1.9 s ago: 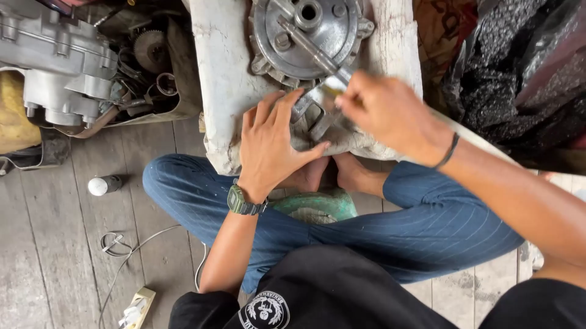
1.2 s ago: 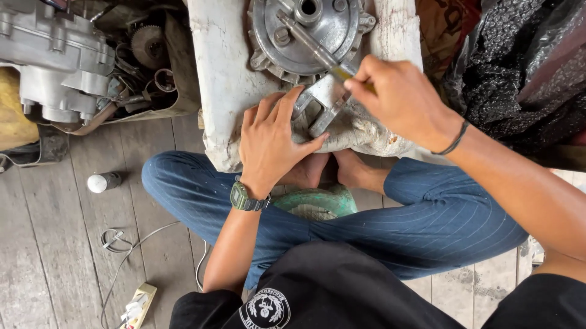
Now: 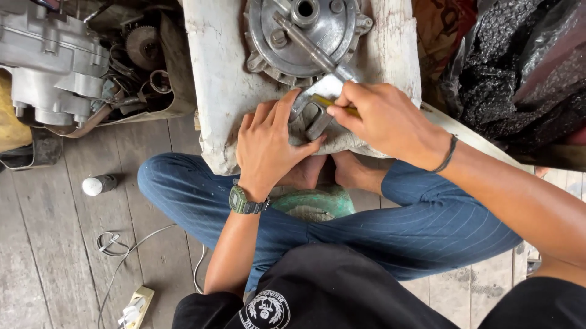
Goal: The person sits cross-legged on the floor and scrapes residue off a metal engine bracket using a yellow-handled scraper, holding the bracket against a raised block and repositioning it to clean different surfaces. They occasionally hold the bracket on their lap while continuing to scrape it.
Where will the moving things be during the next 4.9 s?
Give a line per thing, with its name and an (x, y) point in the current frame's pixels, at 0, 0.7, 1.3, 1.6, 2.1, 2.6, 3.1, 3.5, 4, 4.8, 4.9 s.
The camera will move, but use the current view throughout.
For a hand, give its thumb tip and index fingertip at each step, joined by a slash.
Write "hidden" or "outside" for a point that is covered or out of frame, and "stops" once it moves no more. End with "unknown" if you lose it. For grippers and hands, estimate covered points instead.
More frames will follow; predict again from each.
yellow-handled scraper: (335, 105) (341, 76) (326, 96) (329, 90) (327, 91) (326, 94) (325, 96) (339, 74) (337, 74) (341, 76) (333, 93)
right hand: (334, 110)/(344, 108) (345, 80)/(355, 89) (331, 101)/(347, 104) (331, 98)/(346, 101) (331, 97)/(343, 102) (329, 98)/(345, 101) (329, 101)/(344, 103) (342, 78)/(354, 88) (338, 81)/(353, 84) (341, 83)/(355, 89) (335, 100)/(351, 96)

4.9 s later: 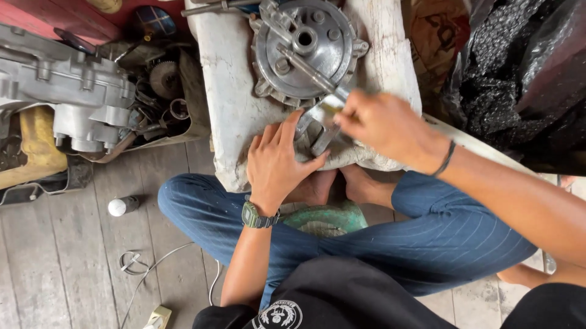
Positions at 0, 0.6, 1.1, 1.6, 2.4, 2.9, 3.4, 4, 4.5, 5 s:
right hand: (339, 120)/(354, 116) (332, 124)/(343, 126) (333, 126)/(345, 125) (333, 125)/(347, 126) (329, 122)/(347, 122) (331, 124)/(347, 123) (336, 118)/(351, 119) (338, 110)/(352, 111) (336, 111)/(351, 115) (333, 115)/(346, 119)

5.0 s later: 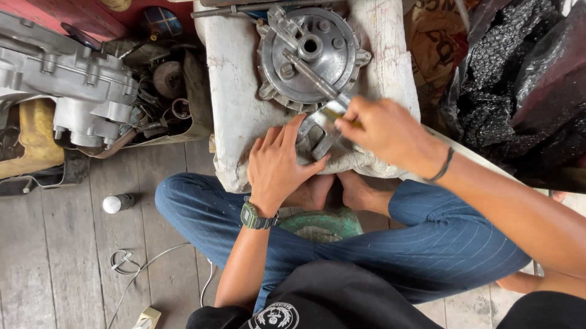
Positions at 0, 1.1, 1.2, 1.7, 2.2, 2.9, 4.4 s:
yellow-handled scraper: (339, 118) (347, 109) (340, 119) (339, 119) (346, 110) (343, 109) (334, 127)
right hand: (338, 121)/(350, 126) (348, 112)/(360, 120) (342, 124)/(356, 124) (341, 123)/(354, 126) (347, 115)/(357, 121) (344, 114)/(357, 120) (337, 132)/(349, 134)

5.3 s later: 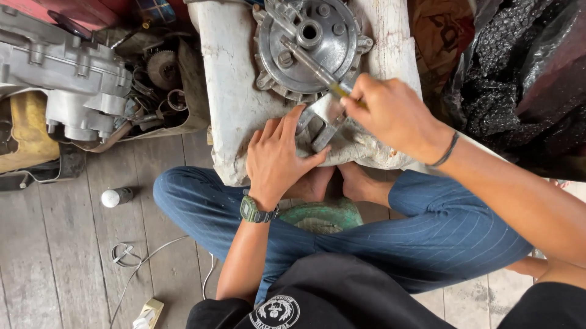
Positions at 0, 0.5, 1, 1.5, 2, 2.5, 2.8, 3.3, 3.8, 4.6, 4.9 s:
yellow-handled scraper: (345, 94) (348, 92) (343, 98) (338, 98) (337, 102) (336, 102) (340, 97) (339, 98) (335, 104) (335, 104) (342, 97)
right hand: (344, 102)/(359, 105) (343, 97)/(360, 103) (340, 103)/(355, 107) (339, 104)/(353, 107) (338, 105)/(349, 110) (337, 103)/(348, 110) (338, 101)/(351, 108) (339, 104)/(350, 109) (335, 109)/(348, 108) (335, 109)/(348, 108) (338, 103)/(353, 106)

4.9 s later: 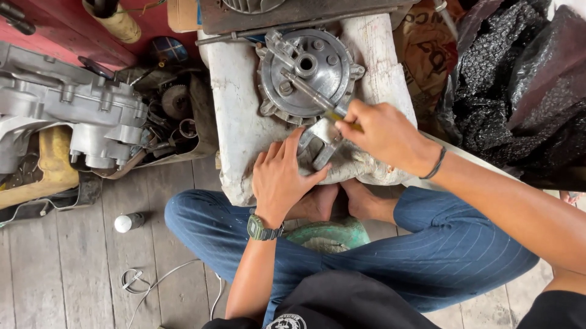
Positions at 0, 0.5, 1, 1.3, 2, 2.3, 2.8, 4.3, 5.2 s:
yellow-handled scraper: (341, 120) (335, 128) (329, 134) (340, 117) (331, 140) (331, 136) (332, 139) (332, 135) (325, 152)
right hand: (338, 125)/(352, 127) (335, 132)/(347, 134) (333, 139)/(344, 140) (335, 130)/(349, 132) (331, 145)/(345, 144) (331, 142)/(344, 142) (332, 145)/(344, 142) (334, 144)/(350, 140) (327, 160)/(341, 154)

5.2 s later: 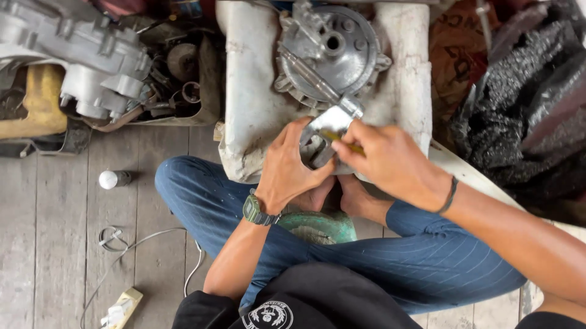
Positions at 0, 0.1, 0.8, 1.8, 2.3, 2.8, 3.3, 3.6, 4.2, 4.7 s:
metal engine bracket with shaft: (333, 121) (331, 122) (238, 175) (205, 201) (196, 217) (194, 222) (192, 214) (195, 215) (199, 210) (199, 210)
yellow-handled scraper: (337, 140) (333, 142) (251, 158) (212, 217) (195, 210) (198, 219) (207, 232) (209, 213) (214, 222) (210, 203)
left hand: (336, 159)/(312, 118) (336, 160)/(308, 122) (261, 198)/(221, 182) (238, 227)/(183, 224) (232, 234)/(173, 236) (231, 237)/(172, 242) (229, 235)/(174, 239) (230, 233)/(174, 238) (233, 228)/(178, 234) (232, 228)/(179, 231)
right hand: (338, 148)/(352, 144) (334, 145)/(350, 141) (245, 166)/(264, 159) (220, 220)/(231, 215) (201, 218)/(218, 209) (208, 225)/(223, 219) (217, 232)/(231, 229) (220, 217)/(234, 213) (223, 224)/(239, 219) (218, 209)/(230, 201)

